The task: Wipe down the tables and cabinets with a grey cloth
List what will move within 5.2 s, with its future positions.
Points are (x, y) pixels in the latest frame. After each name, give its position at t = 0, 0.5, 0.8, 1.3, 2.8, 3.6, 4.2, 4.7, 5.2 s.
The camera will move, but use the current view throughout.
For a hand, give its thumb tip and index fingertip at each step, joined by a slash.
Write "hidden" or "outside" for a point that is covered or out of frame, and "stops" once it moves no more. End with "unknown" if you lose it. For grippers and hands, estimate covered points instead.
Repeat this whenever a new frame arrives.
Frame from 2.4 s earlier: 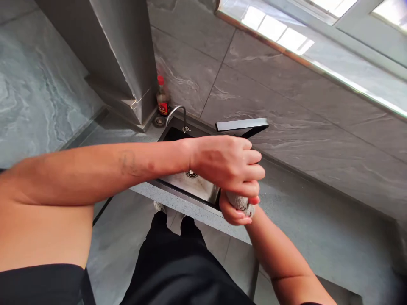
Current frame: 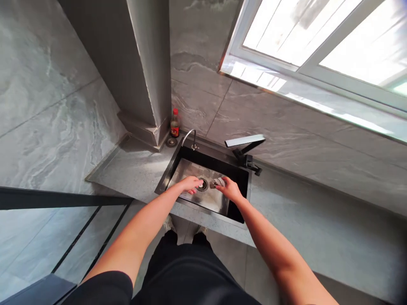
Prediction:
grey cloth with black trim: (219, 182) (208, 184) (226, 185) (289, 206) (265, 245) (252, 217) (244, 212) (274, 198) (239, 223)
right hand: (217, 189)/(221, 182) (222, 189)/(218, 187) (259, 179)/(252, 179) (363, 175)/(303, 157) unknown

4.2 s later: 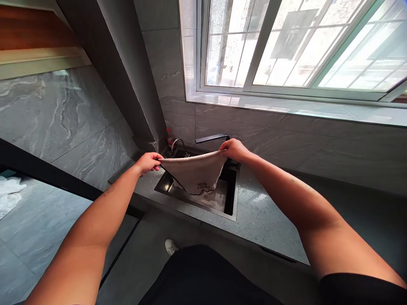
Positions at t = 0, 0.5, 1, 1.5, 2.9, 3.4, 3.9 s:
grey cloth with black trim: (195, 172) (198, 152) (188, 175) (165, 190) outside outside outside
left hand: (163, 164)/(164, 160) (163, 143)/(161, 139) (161, 170)/(157, 169) (117, 181)/(117, 174) outside outside outside
right hand: (222, 154)/(219, 153) (229, 132)/(229, 131) (220, 153)/(221, 153) (190, 157)/(191, 155) outside outside outside

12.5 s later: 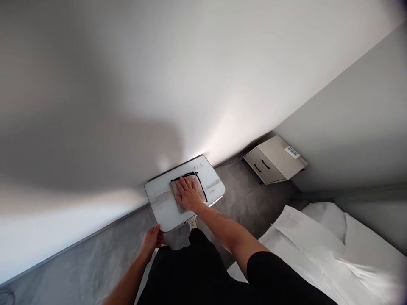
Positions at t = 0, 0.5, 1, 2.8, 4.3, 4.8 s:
grey cloth with black trim: (188, 191) (205, 171) (163, 191) (183, 207) (209, 168) (171, 202)
right hand: (175, 199)/(177, 184) (195, 170)/(198, 160) (150, 201)/(147, 189) (175, 218)/(173, 204) (206, 170)/(207, 161) (159, 219)/(155, 207)

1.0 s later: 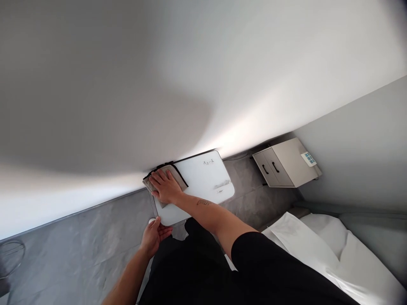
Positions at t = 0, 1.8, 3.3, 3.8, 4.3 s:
grey cloth with black trim: (165, 180) (184, 200) (216, 162) (172, 193) (225, 169)
right hand: (151, 193)/(148, 178) (176, 213)/(176, 198) (216, 167)/(218, 156) (159, 212)/(156, 199) (224, 168)/(230, 160)

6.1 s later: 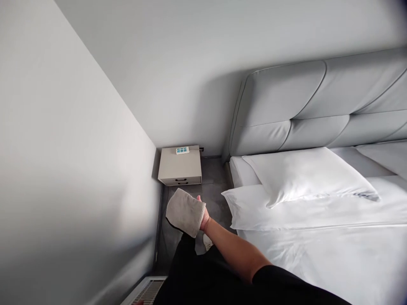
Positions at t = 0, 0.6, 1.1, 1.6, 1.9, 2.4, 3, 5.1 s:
grey cloth with black trim: (186, 212) (179, 167) (175, 165) (173, 166) (166, 157) (186, 162) (192, 164) (181, 169)
right hand: (199, 194)/(181, 204) (169, 169)/(172, 161) (196, 175)/(195, 173) (189, 154)/(190, 147) (202, 167)/(206, 167) (202, 174)/(204, 175) (184, 169)/(186, 163) (175, 175)/(171, 170)

